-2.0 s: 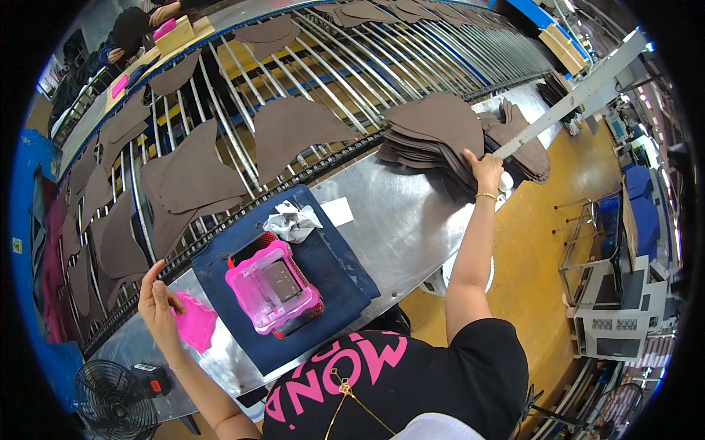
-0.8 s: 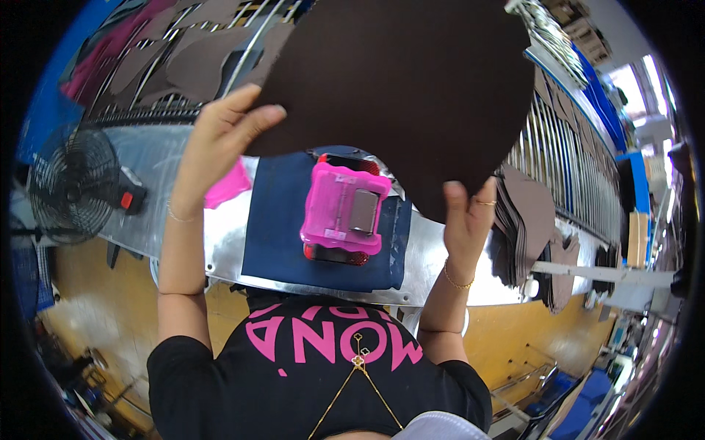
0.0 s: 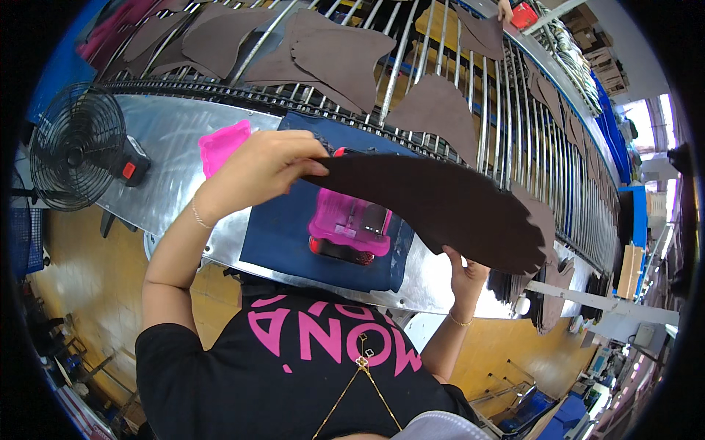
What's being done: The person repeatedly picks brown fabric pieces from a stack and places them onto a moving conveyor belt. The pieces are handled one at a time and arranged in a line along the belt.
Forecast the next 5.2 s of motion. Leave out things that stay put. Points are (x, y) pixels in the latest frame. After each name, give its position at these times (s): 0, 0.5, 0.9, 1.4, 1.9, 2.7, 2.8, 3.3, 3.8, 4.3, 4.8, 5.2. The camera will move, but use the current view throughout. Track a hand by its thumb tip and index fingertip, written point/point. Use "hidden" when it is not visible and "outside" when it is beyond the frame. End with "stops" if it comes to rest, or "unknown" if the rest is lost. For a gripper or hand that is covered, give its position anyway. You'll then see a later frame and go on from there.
brown fabric piece: (452, 209) (534, 257) (507, 110) (421, 92) (398, 85) stops
brown fabric piece: (538, 214) (538, 214) (538, 214) (538, 214) (541, 226) (573, 135) (607, 115) (377, 103) (461, 244) (546, 116) outside outside
left hand: (314, 168)/(317, 162) (430, 216)/(429, 208) (375, 68)/(364, 35) (245, 109)/(238, 80) (277, 102)/(278, 76) (344, 128)/(349, 82) (350, 116)/(352, 69) (195, 112)/(202, 103) (346, 189)/(354, 182) (369, 107)/(383, 73) (210, 125)/(212, 108) (216, 133)/(223, 122)
right hand: (447, 247)/(452, 239) (536, 291)/(537, 290) (532, 162)/(543, 157) (447, 119)/(454, 123) (527, 258)/(533, 273) (560, 225)/(562, 218) (527, 201)/(525, 199) (402, 197)/(405, 193) (459, 259)/(465, 253) (569, 214)/(571, 201) outside outside

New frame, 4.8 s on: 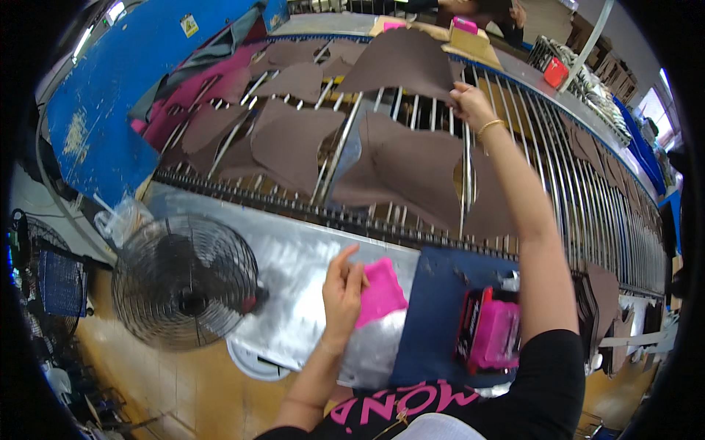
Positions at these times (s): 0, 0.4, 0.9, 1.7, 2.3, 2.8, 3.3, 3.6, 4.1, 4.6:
brown fabric piece: (402, 64) (383, 78) (388, 93) stops
brown fabric piece: (601, 295) (601, 295) (601, 295) (601, 292) (600, 293) (637, 258) (541, 246) (536, 261) (576, 342) (615, 291)
left hand: (359, 266)/(357, 247) (367, 275)/(368, 260) (355, 266)/(353, 251) (334, 272)/(348, 293) (389, 270)/(393, 291) (473, 275)/(472, 249) (415, 281)/(409, 269) (408, 296)/(402, 288) (518, 325)/(523, 318) (611, 232)/(623, 229)
right hand: (450, 92)/(450, 82) (425, 99)/(419, 89) (432, 94)/(436, 92) (598, 322)/(600, 336) (595, 327)/(600, 339) (637, 309)/(636, 302) (536, 316)/(542, 303) (526, 327)/(532, 320) (563, 351)/(567, 346) (627, 310)/(642, 294)

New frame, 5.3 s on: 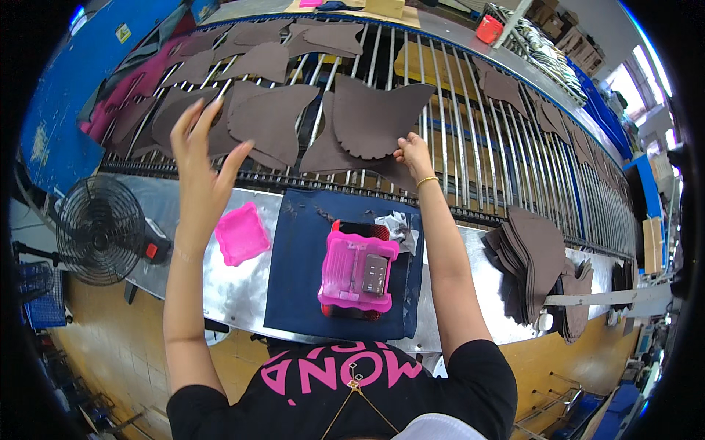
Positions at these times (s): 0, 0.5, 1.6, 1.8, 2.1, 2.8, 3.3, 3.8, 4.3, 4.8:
brown fabric piece: (374, 115) (357, 122) stops
brown fabric piece: (538, 244) (538, 244) (551, 234) (561, 171) (420, 148) (409, 216) (511, 302) (441, 111) (368, 130) (357, 136)
brown fabric piece: hidden hidden hidden (522, 264) (522, 264) (522, 264) (522, 264) (522, 264) (538, 244) (557, 232)
left hand: (246, 144)/(221, 100) (244, 183)/(220, 152) (293, 191)/(275, 155) (342, 187)/(327, 140) (285, 178)/(288, 176) (271, 233)/(268, 231) (403, 284)/(417, 263) (396, 98)/(394, 81) (343, 142)/(337, 129) (349, 147)/(340, 129)
right hand: (399, 137)/(396, 137) (487, 185)/(485, 187) (566, 267)/(572, 263) (581, 246)/(582, 238) (468, 221)/(483, 201) (435, 273)/(436, 268) (546, 315)/(549, 307) (556, 262)/(559, 260) (541, 281)/(549, 291) (574, 265)/(585, 262)

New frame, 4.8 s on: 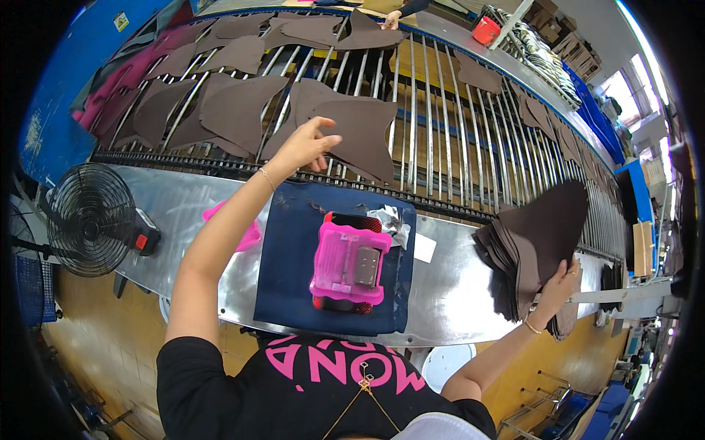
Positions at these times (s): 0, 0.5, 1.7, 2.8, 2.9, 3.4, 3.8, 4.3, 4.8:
brown fabric piece: (548, 225) (390, 146) (504, 278) (430, 158) (430, 158) (430, 158) (430, 158) hidden hidden
brown fabric piece: hidden (528, 236) (528, 236) (528, 236) (530, 243) (532, 245) (548, 185) (377, 145) (363, 205)
left hand: (340, 140)/(330, 123) (250, 142)/(261, 136) (393, 275)/(389, 266) (251, 189)/(250, 157) (270, 185)/(270, 152) (263, 199)/(260, 161) (349, 202)/(350, 157) (235, 162)/(242, 152) (224, 213)/(226, 208)
right hand: (563, 260)/(575, 258) (433, 236)/(455, 214) (528, 297)/(527, 296) (524, 269)/(535, 278) (523, 281)/(532, 291) (536, 281)/(541, 286) (577, 234)/(583, 238) (425, 238)/(435, 225) (403, 260)/(403, 254)

